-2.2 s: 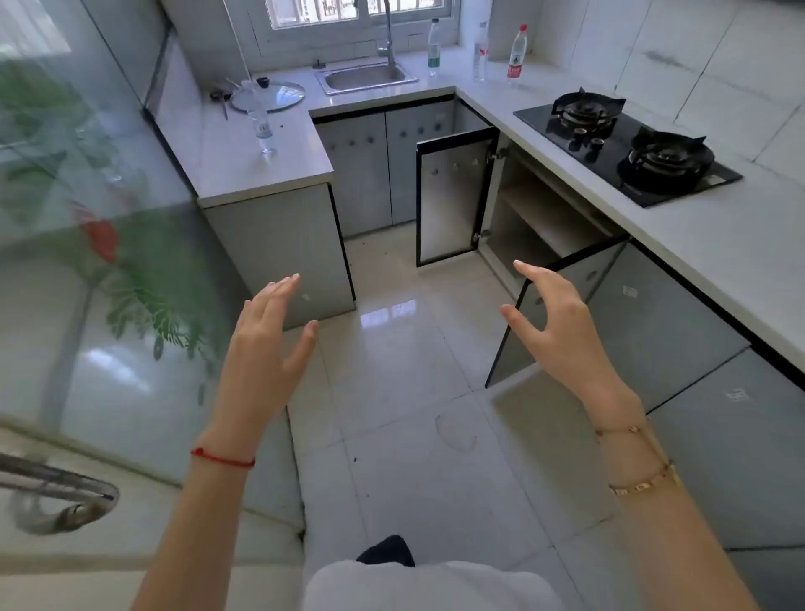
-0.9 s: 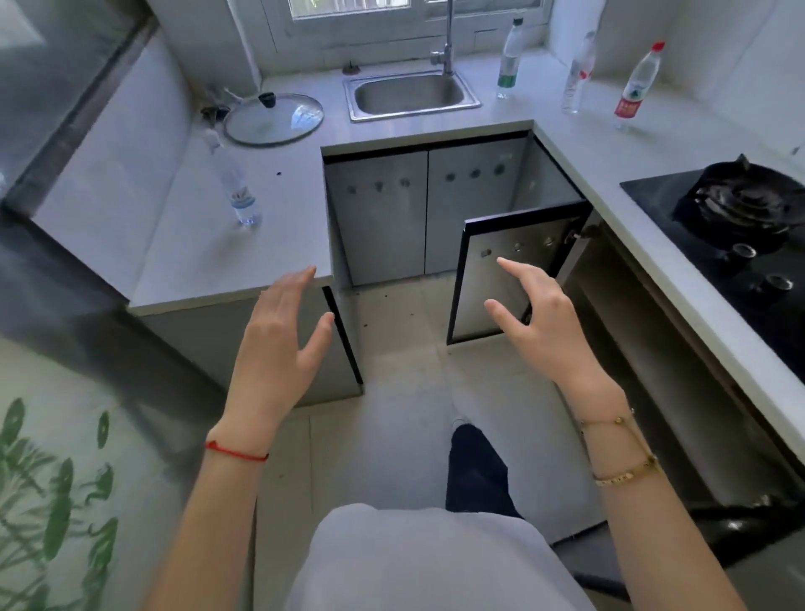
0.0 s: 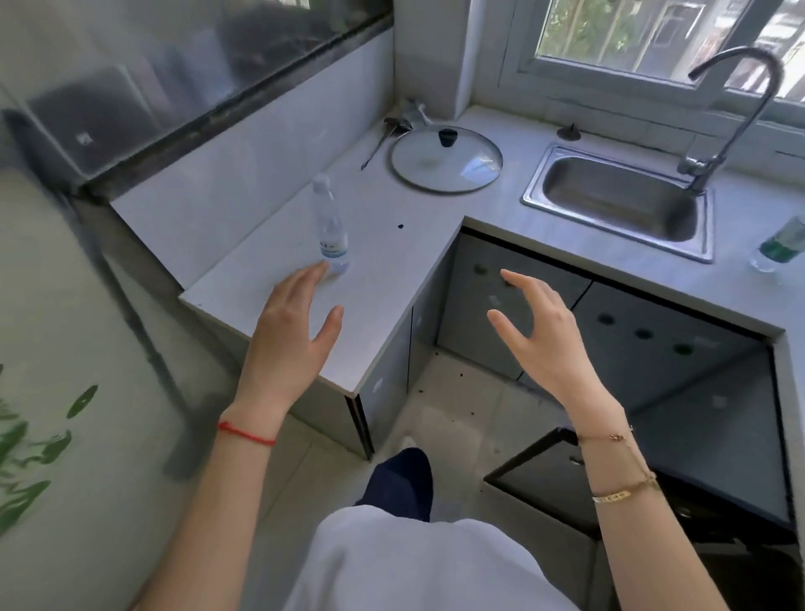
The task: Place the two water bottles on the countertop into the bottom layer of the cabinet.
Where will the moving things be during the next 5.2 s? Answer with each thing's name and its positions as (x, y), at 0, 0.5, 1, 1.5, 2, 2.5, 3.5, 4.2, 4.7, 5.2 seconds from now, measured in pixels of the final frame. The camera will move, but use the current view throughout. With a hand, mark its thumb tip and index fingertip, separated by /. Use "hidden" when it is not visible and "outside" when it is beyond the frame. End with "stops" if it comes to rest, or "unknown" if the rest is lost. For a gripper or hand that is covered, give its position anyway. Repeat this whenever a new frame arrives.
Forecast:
clear water bottle with pale cap and blue label: (331, 232) (331, 232) (333, 232) (381, 210) (534, 193) (658, 183) (703, 166) (715, 220) (754, 389) (762, 589)
green-capped water bottle: (780, 246) (780, 246) (780, 246) (780, 246) (780, 246) (780, 246) (779, 239) (731, 322) (753, 505) outside
left hand: (337, 305)/(324, 261) (323, 197)/(306, 164) (325, 192)/(324, 170) (385, 171)/(391, 156) (548, 159)/(558, 145) (675, 158)/(693, 143) (709, 157)/(731, 146) (731, 226)/(761, 223) (775, 409)/outside (747, 576)/(785, 594)
right hand: (493, 310)/(505, 271) (449, 207)/(455, 178) (462, 186)/(466, 162) (502, 184)/(510, 161) (645, 193)/(666, 177) outside outside (769, 313)/(794, 312) (795, 531)/outside outside

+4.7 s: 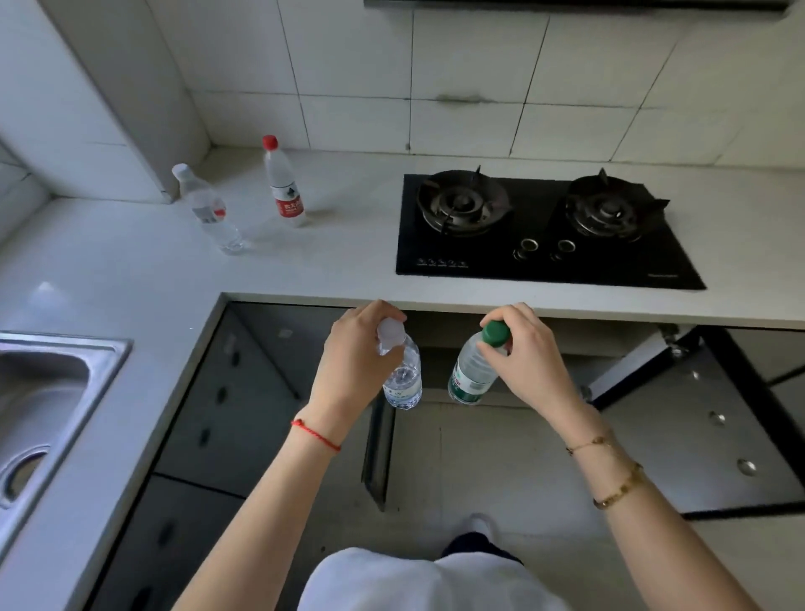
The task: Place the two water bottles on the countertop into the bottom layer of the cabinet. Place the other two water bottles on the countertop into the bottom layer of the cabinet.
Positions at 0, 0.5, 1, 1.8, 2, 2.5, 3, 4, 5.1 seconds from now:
clear water bottle with pale cap and blue label: (401, 368) (511, 340) (460, 363) (441, 366) (441, 367) (450, 355) (450, 355) hidden hidden
green-capped water bottle: (477, 365) (522, 347) (474, 363) (451, 366) (452, 367) (466, 353) (466, 353) hidden hidden
left hand: (395, 345)/(402, 320) (471, 349)/(472, 331) (443, 367)/(441, 358) (428, 362)/(430, 358) (430, 360)/(429, 356) (441, 373)/(437, 361) (464, 372)/(457, 352) (174, 390)/(159, 358) (173, 167)/(160, 140)
right hand: (481, 342)/(486, 328) (517, 342)/(521, 329) (472, 365)/(470, 357) (446, 361)/(446, 354) (445, 363)/(445, 355) (463, 373)/(463, 364) (509, 359)/(507, 342) (305, 343)/(309, 313) (264, 153)/(265, 127)

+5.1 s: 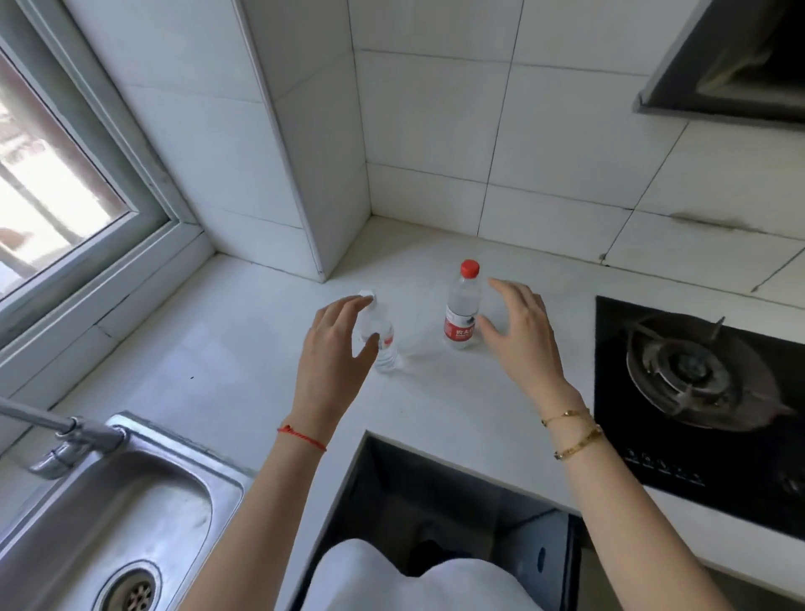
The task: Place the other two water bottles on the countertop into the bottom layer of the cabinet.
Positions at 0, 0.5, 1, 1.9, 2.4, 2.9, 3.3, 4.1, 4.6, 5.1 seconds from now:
white-capped water bottle with red and white label: (377, 334) (383, 333) (383, 335) outside outside outside outside (646, 580) (631, 556) (636, 564)
red-capped water bottle with red label: (462, 306) (460, 305) (463, 314) outside outside outside outside (648, 571) (627, 546) (629, 551)
left hand: (374, 335)/(368, 298) (381, 308)/(380, 287) (374, 317)/(382, 303) (407, 609)/(435, 574) outside outside outside (633, 569)/(634, 556) (618, 541)/(618, 534) (617, 551)/(617, 529)
right hand: (481, 318)/(490, 283) (465, 276)/(469, 255) (466, 290)/(470, 278) outside/(578, 604) outside outside outside (657, 576)/(662, 565) (633, 546)/(636, 535) (642, 558)/(651, 542)

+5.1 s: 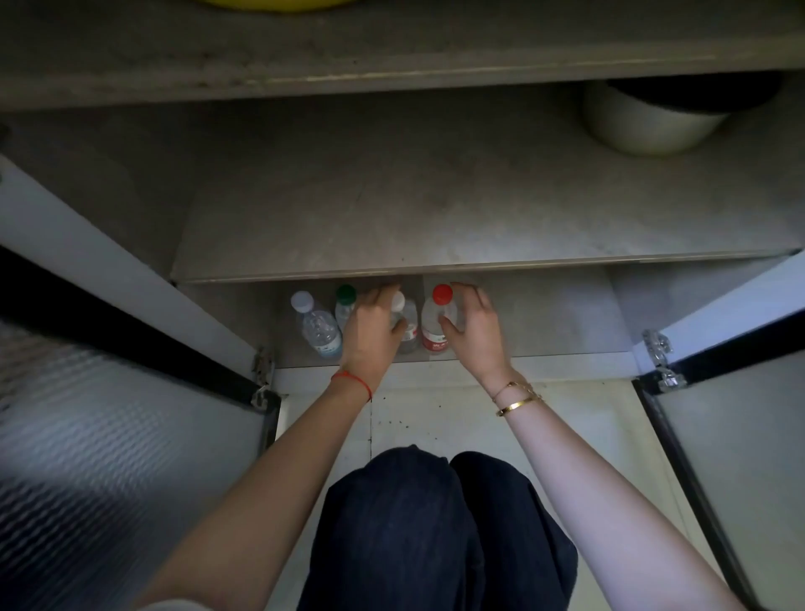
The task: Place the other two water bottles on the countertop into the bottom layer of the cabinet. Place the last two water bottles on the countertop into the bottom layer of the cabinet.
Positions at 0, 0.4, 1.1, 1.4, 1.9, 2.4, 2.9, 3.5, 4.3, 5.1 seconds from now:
left hand: (403, 325)/(396, 290) (372, 349)/(370, 304) unknown
right hand: (442, 320)/(454, 288) (514, 339)/(520, 302) unknown

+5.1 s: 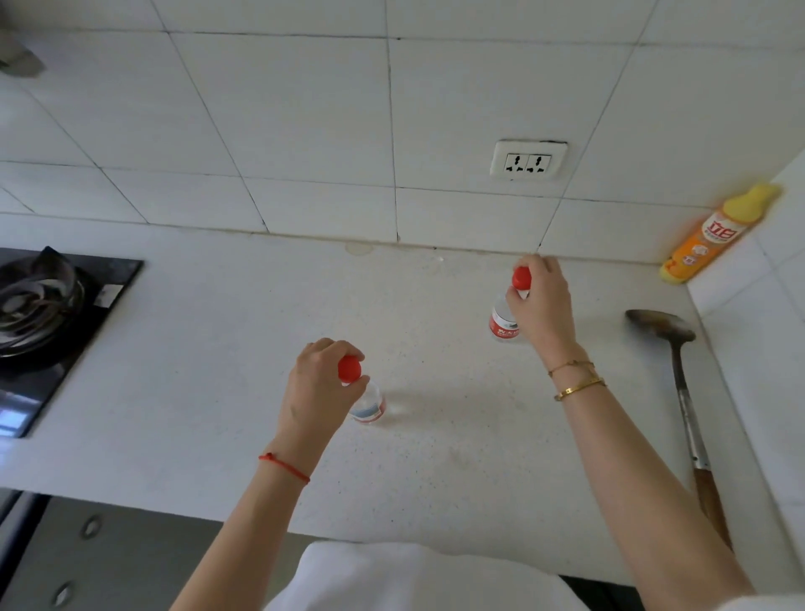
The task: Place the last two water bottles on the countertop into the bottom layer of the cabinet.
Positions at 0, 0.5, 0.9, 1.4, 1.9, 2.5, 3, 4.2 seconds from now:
red-capped water bottle with blue picture label: (362, 391) (285, 452) outside outside outside outside outside (56, 478)
red-capped water bottle with red label: (509, 307) (396, 360) (244, 494) outside outside outside outside (124, 468)
left hand: (362, 380)/(358, 361) (264, 459)/(255, 439) outside outside unknown
right hand: (517, 288)/(519, 273) (383, 365)/(376, 343) (134, 595)/(117, 571) outside outside outside outside (62, 484)/(65, 476)

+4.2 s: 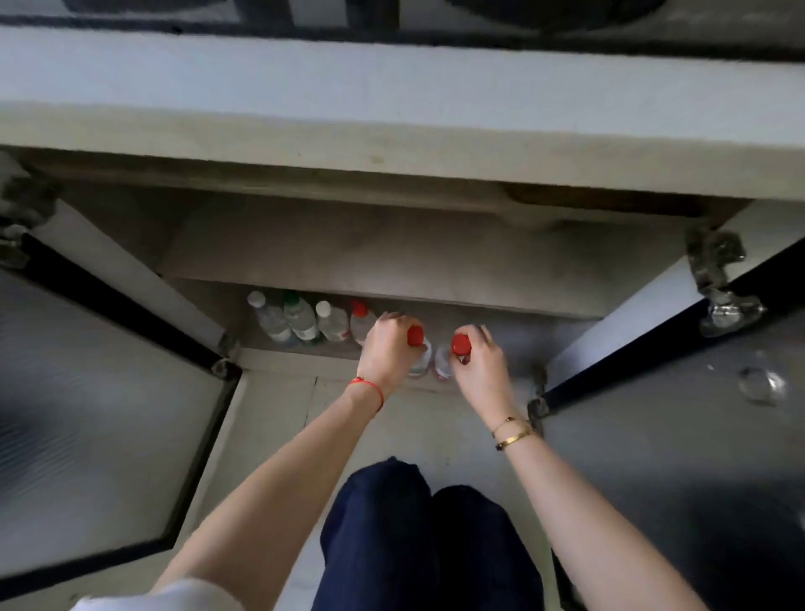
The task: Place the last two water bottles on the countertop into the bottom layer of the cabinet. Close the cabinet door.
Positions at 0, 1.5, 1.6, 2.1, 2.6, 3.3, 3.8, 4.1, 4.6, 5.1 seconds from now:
red-capped water bottle with blue picture label: (419, 352) (419, 334) stops
red-capped water bottle with red label: (449, 357) (455, 319) stops
gray cabinet door with black frame: (94, 416) (94, 416) (94, 416) (94, 416) (94, 416) (54, 395) (100, 407) (134, 409) (197, 338) (234, 289)
left hand: (413, 348)/(416, 345) (367, 347)/(363, 326) (348, 352)/(343, 333) (155, 437)/(133, 416) outside outside outside outside (211, 503)/(109, 486) (329, 370)/(289, 318)
right hand: (453, 356)/(456, 343) (413, 344)/(420, 324) (397, 343)/(404, 321) (204, 387)/(192, 355) outside outside outside outside (47, 529)/outside (327, 330)/(324, 261)

